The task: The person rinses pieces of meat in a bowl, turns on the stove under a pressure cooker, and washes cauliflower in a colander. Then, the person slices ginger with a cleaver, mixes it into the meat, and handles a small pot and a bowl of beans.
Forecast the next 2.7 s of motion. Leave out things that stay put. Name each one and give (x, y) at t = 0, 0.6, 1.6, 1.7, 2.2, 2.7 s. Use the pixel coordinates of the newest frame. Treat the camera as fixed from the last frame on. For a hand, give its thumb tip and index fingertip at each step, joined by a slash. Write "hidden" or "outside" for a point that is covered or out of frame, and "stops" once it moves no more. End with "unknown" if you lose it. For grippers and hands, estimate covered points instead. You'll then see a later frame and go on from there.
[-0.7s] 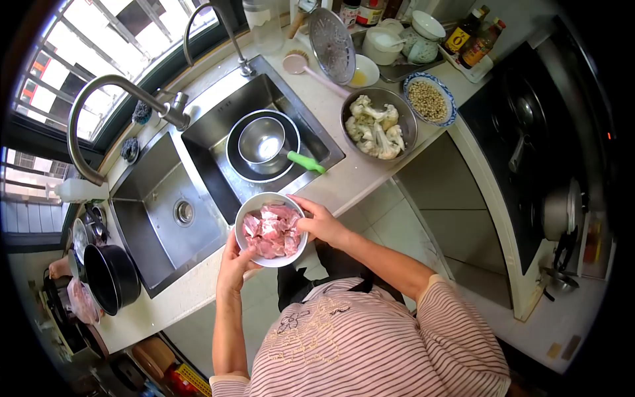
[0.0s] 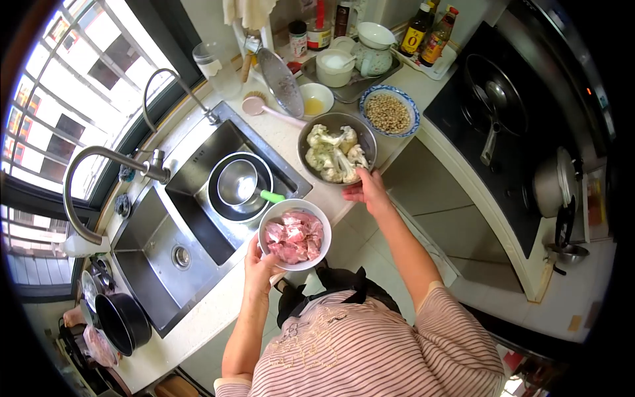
white bowl of raw meat: (295, 235) (323, 225) (397, 110) stops
blue-patterned bowl of beans: (389, 111) (389, 111) (435, 175) (433, 175) (359, 193) (207, 273)
left hand: (276, 259)/(267, 232) (302, 244)/(293, 214) (401, 120)/(384, 113) (402, 120)/(384, 112) (368, 211)/(383, 171) (215, 285)/(207, 260)
right hand: (357, 166)/(356, 166) (397, 130)/(396, 133) (451, 194)/(449, 180) (449, 193)/(446, 178) (388, 198)/(377, 183) (238, 268)/(229, 249)

